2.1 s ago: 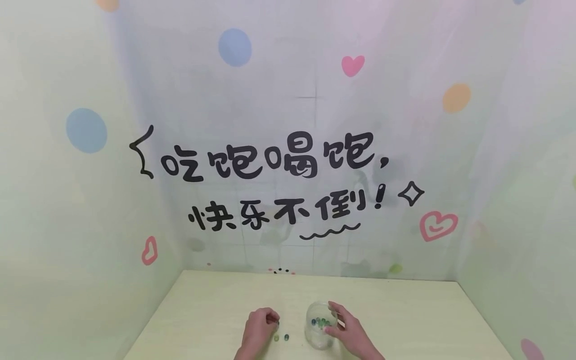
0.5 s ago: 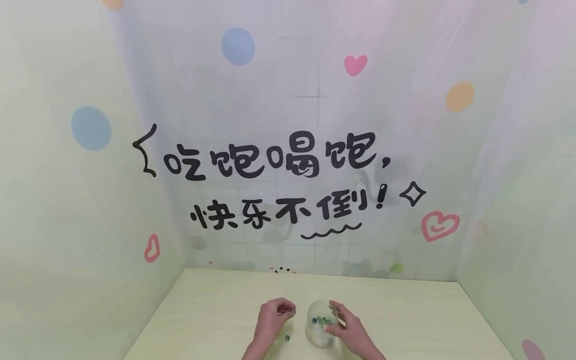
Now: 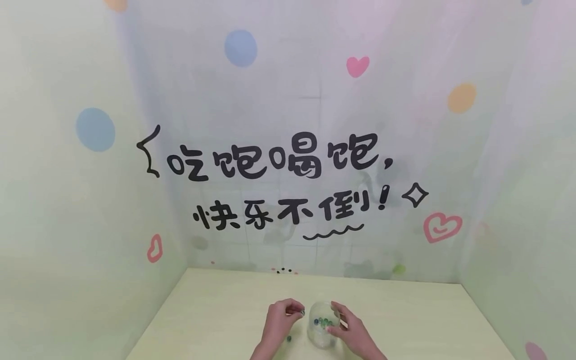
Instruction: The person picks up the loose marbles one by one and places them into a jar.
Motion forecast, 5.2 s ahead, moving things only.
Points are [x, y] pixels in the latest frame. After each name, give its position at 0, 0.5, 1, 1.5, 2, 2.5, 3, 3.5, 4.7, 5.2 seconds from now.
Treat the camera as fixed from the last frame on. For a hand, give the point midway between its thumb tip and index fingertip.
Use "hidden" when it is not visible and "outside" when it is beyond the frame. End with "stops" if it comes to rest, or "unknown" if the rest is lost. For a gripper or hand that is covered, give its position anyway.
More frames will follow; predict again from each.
dark glass marble: [302, 312] [308, 313] [311, 313] [314, 313] hidden hidden hidden hidden hidden hidden
left hand: [295, 310] [300, 311] [304, 312] [307, 312] [308, 313] [292, 305] [280, 310] [274, 317] [273, 330] [274, 331]

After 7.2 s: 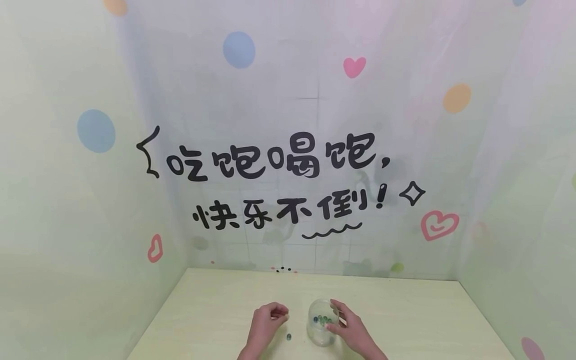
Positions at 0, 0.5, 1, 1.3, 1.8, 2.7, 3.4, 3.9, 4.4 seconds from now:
pale yellow-green marble: [287, 316] [293, 312] [300, 310] [306, 309] [312, 308] hidden hidden hidden hidden
left hand: [280, 313] [286, 309] [294, 308] [298, 308] [305, 307] [306, 307] [291, 317] [286, 326] [282, 332]

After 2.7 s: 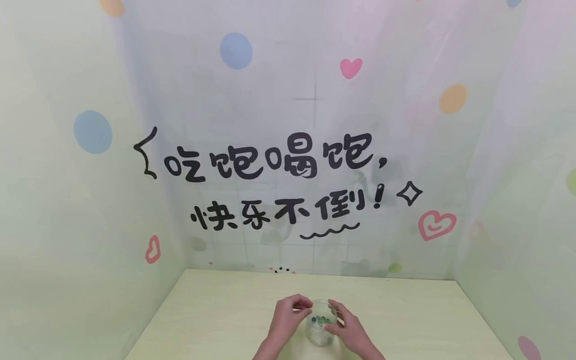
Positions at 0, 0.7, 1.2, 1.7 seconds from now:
left hand: [304, 307] [289, 317] [284, 326] [280, 332]

